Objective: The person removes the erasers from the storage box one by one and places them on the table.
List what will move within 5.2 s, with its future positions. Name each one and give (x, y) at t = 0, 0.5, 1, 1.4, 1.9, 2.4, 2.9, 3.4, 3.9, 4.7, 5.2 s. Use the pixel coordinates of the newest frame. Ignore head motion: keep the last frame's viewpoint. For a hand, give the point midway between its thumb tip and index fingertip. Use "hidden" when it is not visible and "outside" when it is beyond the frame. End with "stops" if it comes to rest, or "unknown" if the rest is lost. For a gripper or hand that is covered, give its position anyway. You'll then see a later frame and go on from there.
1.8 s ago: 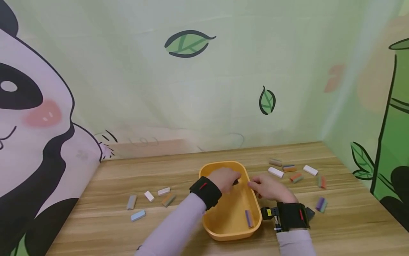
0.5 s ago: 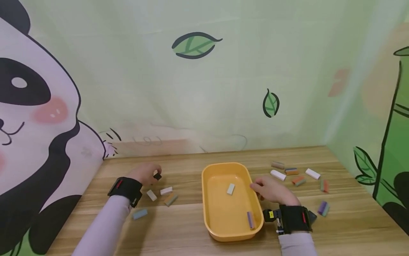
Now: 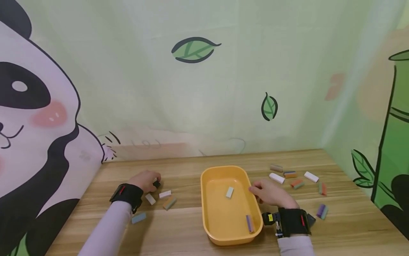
purple and orange eraser: (249, 223) (249, 223) (249, 223) (249, 223) (249, 223) (249, 223) hidden hidden hidden (195, 204) (170, 213)
left hand: (159, 181) (158, 183) (166, 176) (187, 172) (221, 187) (244, 215) (241, 220) (239, 221) (238, 217) (196, 200) (171, 207)

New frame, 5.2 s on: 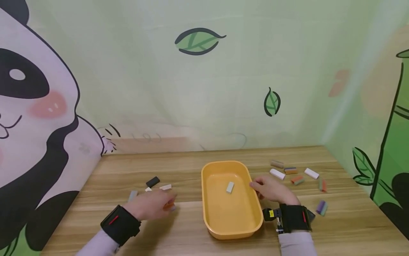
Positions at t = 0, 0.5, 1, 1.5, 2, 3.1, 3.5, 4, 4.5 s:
purple and orange eraser: (171, 208) (166, 213) (166, 215) stops
pale green eraser: (230, 187) (230, 187) (230, 187) (230, 187) (230, 187) hidden hidden hidden (188, 189)
left hand: (172, 201) (167, 208) (166, 210) (178, 192) (213, 182) (230, 180) (231, 181) (223, 175) (192, 187)

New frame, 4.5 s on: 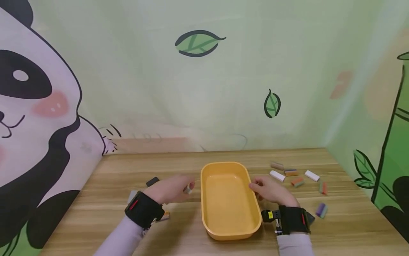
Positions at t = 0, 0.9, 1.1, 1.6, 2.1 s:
pale green eraser: (187, 189) (141, 214) (137, 217) stops
left hand: (191, 188) (148, 209) (146, 211) (145, 213) unknown

